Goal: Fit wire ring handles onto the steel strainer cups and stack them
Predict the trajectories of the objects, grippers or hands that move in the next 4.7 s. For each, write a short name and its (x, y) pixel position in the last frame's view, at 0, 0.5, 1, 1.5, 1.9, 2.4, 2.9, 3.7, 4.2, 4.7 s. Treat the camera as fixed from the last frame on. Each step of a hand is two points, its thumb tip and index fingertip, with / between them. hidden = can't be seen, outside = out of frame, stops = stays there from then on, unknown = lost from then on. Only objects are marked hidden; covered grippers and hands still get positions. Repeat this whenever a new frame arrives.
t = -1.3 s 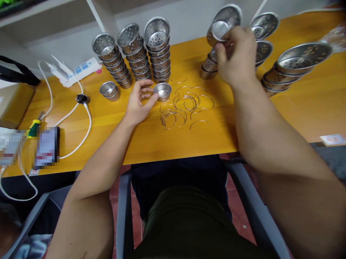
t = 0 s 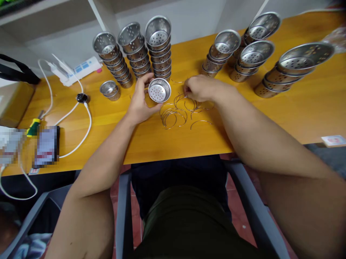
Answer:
curved wire ring handle: (181, 86) (178, 77) (168, 74) (164, 82) (162, 84) (164, 83) (163, 90) (158, 96) (157, 94) (156, 95)
left hand: (166, 105)/(153, 75) (163, 101)/(150, 78) (162, 112)/(151, 82) (164, 112)/(156, 86) (165, 114)/(157, 87) (166, 115)/(160, 87) (173, 114)/(164, 87) (167, 110)/(160, 86) (165, 109)/(159, 85) (165, 109)/(155, 81)
right hand: (185, 96)/(189, 93) (178, 86)/(180, 81) (166, 80)/(166, 76) (163, 84)/(160, 81) (162, 85)/(159, 86) (162, 83)/(161, 85) (161, 86)/(162, 89) (161, 102)/(165, 99) (160, 96)/(163, 91) (156, 112)/(155, 101)

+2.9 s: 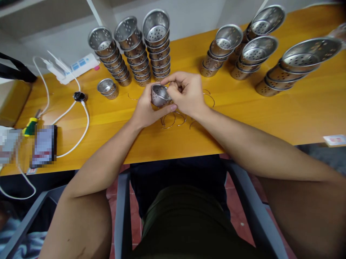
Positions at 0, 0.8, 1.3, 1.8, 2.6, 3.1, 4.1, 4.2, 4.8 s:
perforated steel strainer cup: (160, 95) (155, 94) (154, 93) (154, 92) (223, 81) (224, 81) stops
curved wire ring handle: (161, 89) (156, 95) (155, 93) (154, 93) hidden hidden hidden hidden hidden
left hand: (172, 113)/(163, 85) (165, 109)/(159, 84) (164, 108)/(157, 83) (163, 108)/(153, 79) (123, 77)/(108, 71) (118, 88)/(104, 84) unknown
right hand: (159, 84)/(160, 88) (158, 101)/(163, 97) (157, 95)/(161, 90) (155, 111)/(154, 100) (209, 82)/(225, 86) (203, 87)/(202, 86) (169, 106)/(168, 102) (164, 110)/(165, 105) (168, 104)/(166, 108)

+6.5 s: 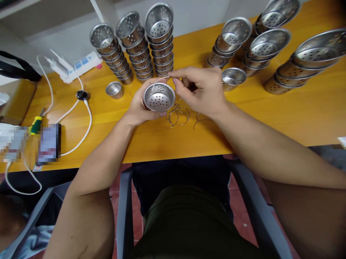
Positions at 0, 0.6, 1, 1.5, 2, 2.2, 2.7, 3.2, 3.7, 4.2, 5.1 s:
curved wire ring handle: (160, 79) (164, 76) (164, 75) (165, 78) (165, 77) (165, 78) (165, 78) (165, 86) (164, 96) (161, 96) (161, 102)
left hand: (160, 123)/(163, 82) (164, 111)/(162, 84) (164, 112)/(164, 83) (167, 112)/(166, 81) (167, 112)/(167, 81) (167, 113)/(166, 81) (169, 111)/(167, 81) (171, 112)/(165, 80) (171, 118)/(163, 78) (169, 111)/(167, 88) (168, 118)/(166, 87)
right hand: (168, 83)/(163, 81) (174, 80)/(165, 76) (171, 81)/(166, 78) (168, 83)/(167, 80) (168, 84)/(166, 81) (168, 84)/(166, 81) (167, 84)/(166, 83) (165, 84)/(169, 87) (158, 88)/(170, 94) (161, 91)/(164, 91) (164, 110)/(172, 103)

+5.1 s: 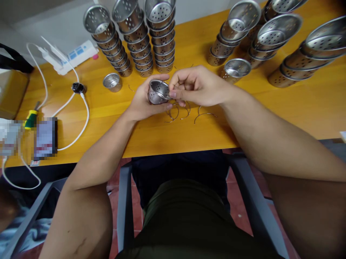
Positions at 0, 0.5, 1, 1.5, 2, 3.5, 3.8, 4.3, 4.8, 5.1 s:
perforated steel strainer cup: (158, 92) (154, 84) (153, 85) (155, 86) (157, 84) (241, 61) stops
perforated steel strainer cup: (112, 82) (112, 82) (112, 82) (112, 82) (112, 82) (151, 82) stops
curved wire ring handle: (161, 94) (156, 85) (155, 77) (155, 82) hidden hidden hidden hidden hidden hidden
curved wire ring handle: hidden hidden hidden hidden hidden hidden hidden hidden (169, 98) (172, 85)
left hand: (168, 112)/(165, 80) (166, 96)/(157, 68) (163, 96)/(155, 69) (163, 99)/(156, 70) (163, 99)/(157, 67) (162, 96)/(151, 67) (163, 98)/(152, 68) (163, 97)/(152, 70) (161, 98)/(152, 69) (160, 98)/(150, 68)
right hand: (163, 102)/(172, 96) (163, 90)/(163, 80) (159, 103)/(158, 78) (159, 105)/(155, 86) (164, 98)/(166, 94) (185, 96)/(181, 96) (182, 95)/(179, 95) (172, 103)/(169, 103) (176, 95)/(170, 98) (181, 81)/(170, 81)

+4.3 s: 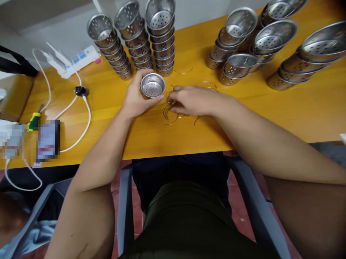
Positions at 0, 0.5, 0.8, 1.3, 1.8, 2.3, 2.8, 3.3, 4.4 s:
perforated steel strainer cup: (152, 86) (152, 86) (152, 86) (156, 94) (160, 97) (158, 90) (162, 90) (163, 91) (158, 90)
curved wire ring handle: hidden (169, 101) (172, 88) (168, 72) (164, 82) (166, 76) (164, 81) (163, 88) (159, 91)
left hand: (164, 100)/(153, 74) (162, 101)/(152, 73) (161, 101)/(151, 71) (167, 113)/(160, 81) (168, 116)/(165, 85) (165, 111)/(158, 79) (168, 112)/(163, 79) (171, 111)/(167, 83) (166, 107)/(162, 79)
right hand: (173, 106)/(169, 106) (176, 98)/(170, 101) (181, 85)/(170, 84) (171, 70)/(166, 68) (166, 82)/(164, 82) (167, 79)/(170, 79) (160, 86)/(164, 83) (159, 88)/(166, 88) (161, 105)/(168, 96)

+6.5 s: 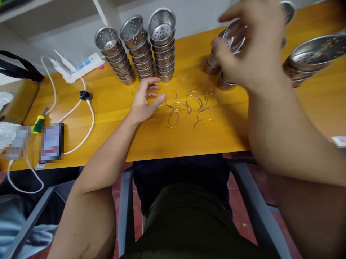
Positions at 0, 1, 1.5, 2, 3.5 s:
stack of steel strainer cups: (164, 45) (165, 43) (164, 52) (162, 62) (178, 68)
left hand: (161, 100)/(159, 82) (162, 97)/(159, 84) (164, 97)/(159, 84) (165, 101)/(153, 76) (107, 80)/(95, 74)
right hand: (204, 53)/(207, 26) (168, 52)/(168, 30) unknown

